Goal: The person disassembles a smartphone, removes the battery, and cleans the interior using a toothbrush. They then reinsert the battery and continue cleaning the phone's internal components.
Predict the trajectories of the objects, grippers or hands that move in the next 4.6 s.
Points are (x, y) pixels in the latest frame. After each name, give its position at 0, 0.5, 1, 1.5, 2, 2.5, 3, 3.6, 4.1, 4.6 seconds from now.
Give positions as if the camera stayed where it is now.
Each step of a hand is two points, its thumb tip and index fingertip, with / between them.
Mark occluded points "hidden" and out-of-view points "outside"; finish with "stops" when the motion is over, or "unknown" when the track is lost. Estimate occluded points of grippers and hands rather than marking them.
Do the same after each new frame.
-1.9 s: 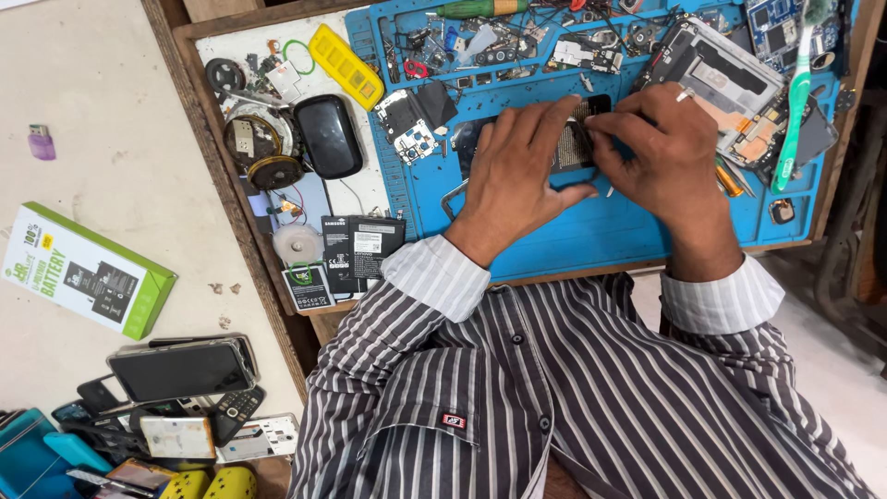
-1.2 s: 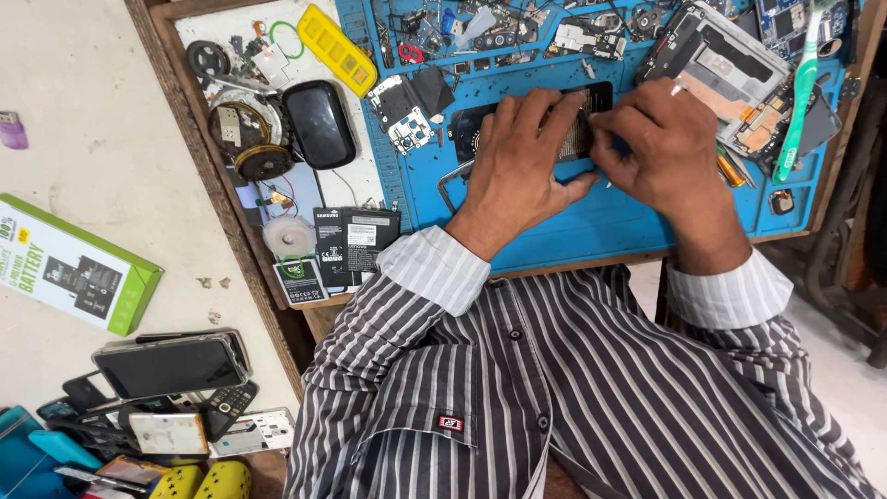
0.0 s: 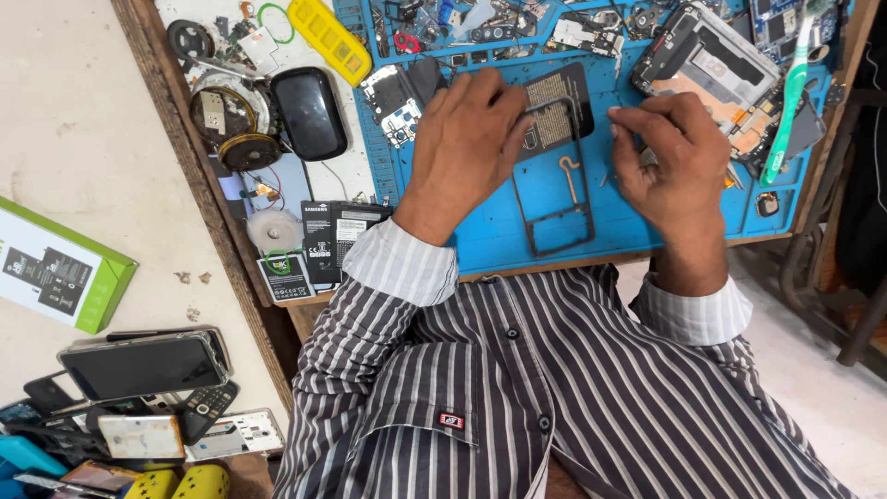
hollow dark phone rim frame: (549, 176) (552, 177) (552, 177) (552, 177) (552, 177) (553, 174) (518, 171) (529, 189) (547, 204) (518, 175)
left hand: (526, 121)/(517, 106) (555, 118)/(569, 91) (553, 125)/(559, 103) (551, 113)/(558, 98) (554, 107)/(558, 94) (546, 110)/(552, 95) (442, 100)/(446, 67) (475, 153)/(456, 121) (522, 250)/(529, 153) (498, 245)/(483, 133)
right hand: (622, 125)/(617, 115) (589, 111)/(583, 104) (591, 185)/(586, 173) (590, 166)/(589, 155) (588, 180)/(586, 172) (596, 179)/(594, 168) (617, 172)/(621, 158) (579, 274)/(626, 123) (600, 301)/(635, 145) (698, 134)/(779, 45)

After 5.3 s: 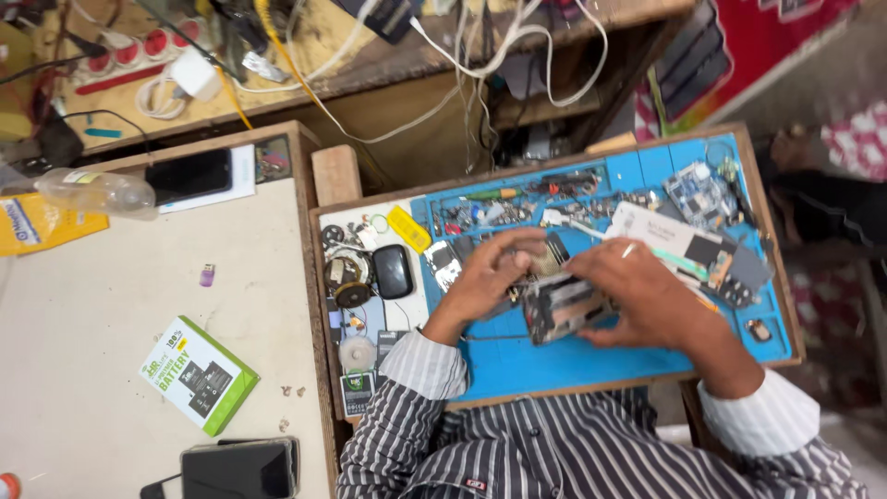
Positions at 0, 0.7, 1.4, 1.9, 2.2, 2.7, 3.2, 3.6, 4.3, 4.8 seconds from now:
opened smartphone chassis: (571, 305) (500, 202) (482, 218) (492, 226) (508, 237) (513, 239) (506, 240) (508, 238) (499, 232) (493, 234)
left hand: (530, 257)/(543, 234) (492, 249)/(524, 188) (431, 216)/(502, 190) (431, 233)/(506, 191) (459, 253)/(521, 198) (473, 258)/(528, 202) (463, 251)/(526, 205) (471, 255)/(522, 208) (482, 262)/(521, 206) (493, 251)/(510, 214)
right hand: (586, 334)/(567, 267) (517, 280)/(521, 242) (522, 283)/(513, 281) (524, 275)/(524, 260) (521, 252)/(524, 222) (516, 244)/(522, 233) (514, 254)/(525, 235) (516, 258)/(522, 249) (494, 295)/(492, 256) (657, 312)/(664, 297)

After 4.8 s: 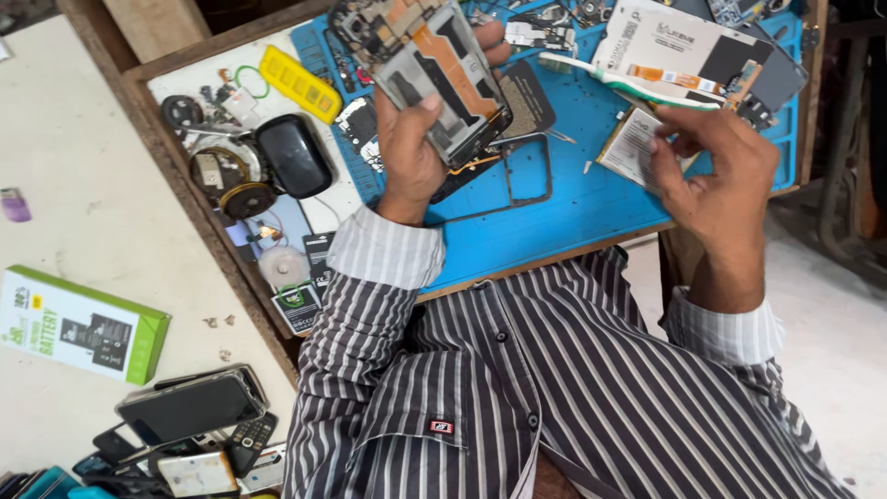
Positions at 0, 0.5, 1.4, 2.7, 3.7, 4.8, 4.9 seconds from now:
opened smartphone chassis: (427, 67) (440, 73) (503, 70) (479, 87) (479, 90) (499, 69) (503, 69)
white Vivo phone battery: (649, 152) (642, 148) (512, 109) (475, 132) (474, 125) (493, 98) (497, 101)
left hand: (432, 98)/(448, 27) (414, 100)/(460, 30) (471, 104)/(494, 41) (530, 118)/(484, 44) (523, 91)/(505, 62) (503, 75)/(495, 32) (509, 82)/(502, 36)
right hand: (654, 142)/(664, 121) (628, 184)/(677, 138) (537, 113)/(543, 85) (528, 151)/(517, 133) (525, 101)/(529, 77) (547, 118)/(550, 61) (556, 94)/(563, 47)

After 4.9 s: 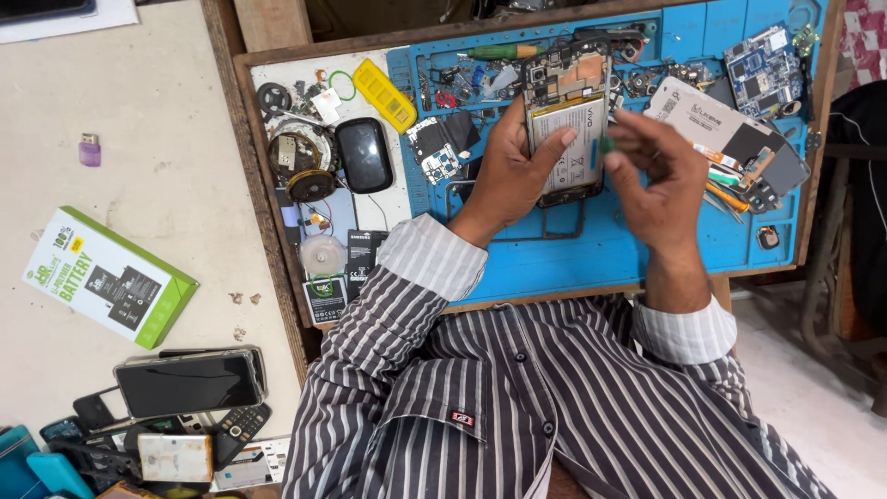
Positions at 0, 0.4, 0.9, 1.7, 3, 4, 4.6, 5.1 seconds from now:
opened smartphone chassis: (567, 122) (586, 131) (588, 137) (499, 120) (470, 169) (473, 180) (488, 166) (471, 164)
white Vivo phone battery: (567, 143) (580, 154) (583, 162) (501, 138) hidden hidden hidden hidden
left hand: (571, 132)/(571, 95) (590, 149)/(589, 109) (593, 154)/(585, 104) (499, 108)/(475, 50) (411, 137)/(495, 116) (417, 139)/(502, 123) (433, 137)/(508, 129) (405, 136)/(496, 127)
right hand: (607, 151)/(621, 115) (615, 97)/(624, 77) (611, 96)/(615, 85) (612, 163)/(625, 135) (618, 215)/(609, 197) (614, 232)/(626, 230) (616, 223)/(631, 228) (606, 211)/(598, 202)

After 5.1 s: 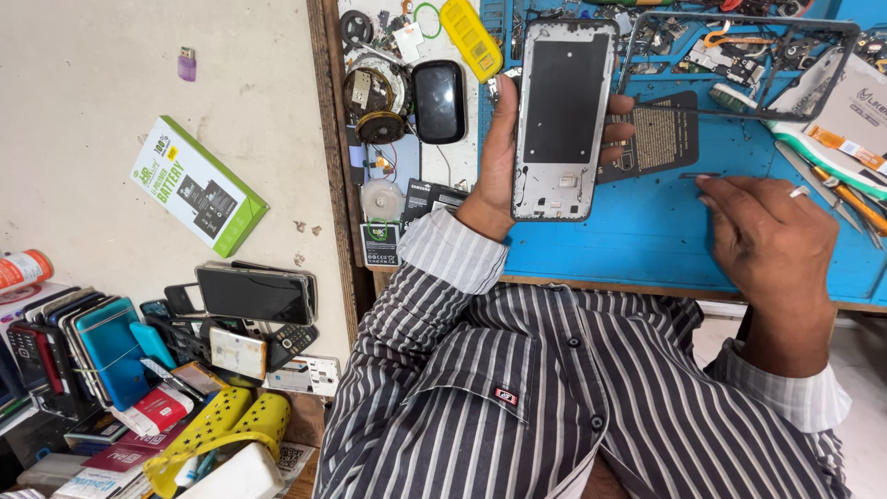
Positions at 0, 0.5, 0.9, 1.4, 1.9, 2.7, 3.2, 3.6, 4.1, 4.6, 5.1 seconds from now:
opened smartphone chassis: (563, 119) (548, 118) (549, 117) (550, 116) (575, 144) (563, 155) (566, 157) (566, 155) (564, 145) (545, 133) (547, 140)
left hand: (496, 80)/(600, 79) (486, 104)/(576, 61) (477, 94)/(577, 57) (488, 94)/(578, 52) (552, 153)/(583, 95) (542, 173)/(564, 114) (549, 175)/(570, 111) (548, 177)/(572, 106) (545, 168)/(565, 105) (495, 143)/(561, 95) (504, 166)/(569, 115)
right hand: (710, 195)/(703, 182) (736, 188)/(723, 183) (735, 185)/(730, 177) (735, 178)/(736, 167) (674, 155)/(684, 149) (608, 71)/(619, 71) (602, 70)/(610, 72) (603, 128)/(607, 129) (603, 190)/(605, 189) (589, 176)/(592, 172) (571, 197)/(581, 196)

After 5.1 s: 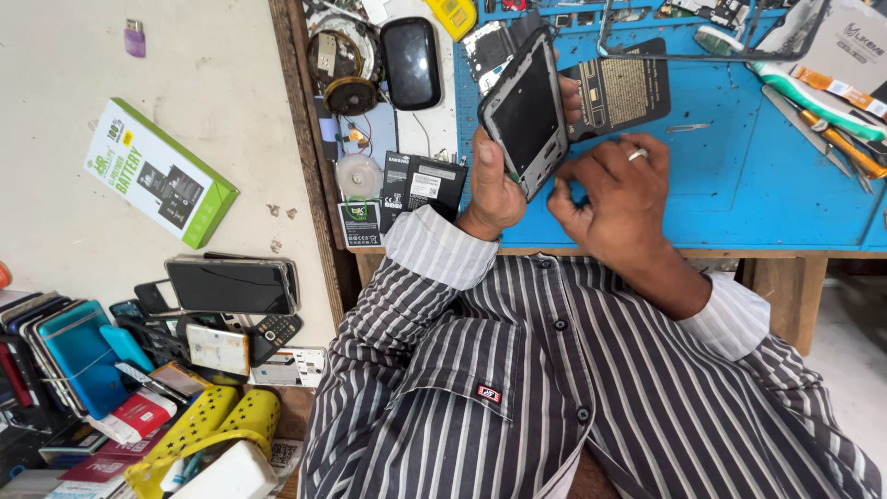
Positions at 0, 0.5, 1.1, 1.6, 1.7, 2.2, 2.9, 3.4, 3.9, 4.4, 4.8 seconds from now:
opened smartphone chassis: (525, 114) (529, 117) (527, 117) (512, 108) (501, 103) (495, 100) (514, 102) (511, 101) (515, 103) (515, 107) (505, 105)
left hand: (479, 145)/(549, 84) (485, 153)/(558, 94) (485, 153)/(553, 88) (452, 122)/(530, 61) (438, 104)/(514, 52) (420, 113)/(506, 46) (462, 127)/(535, 55) (448, 123)/(529, 46) (460, 135)/(537, 52) (466, 156)/(542, 57) (449, 120)/(526, 53)
right hand: (554, 174)/(564, 173) (541, 190)/(551, 189) (554, 173)/(562, 171) (588, 173)/(594, 170) (627, 148)/(635, 148) (626, 156)/(630, 158) (574, 148)/(576, 145) (595, 143)/(605, 146) (577, 143)/(579, 135) (546, 188)/(549, 183) (536, 192)/(540, 187)

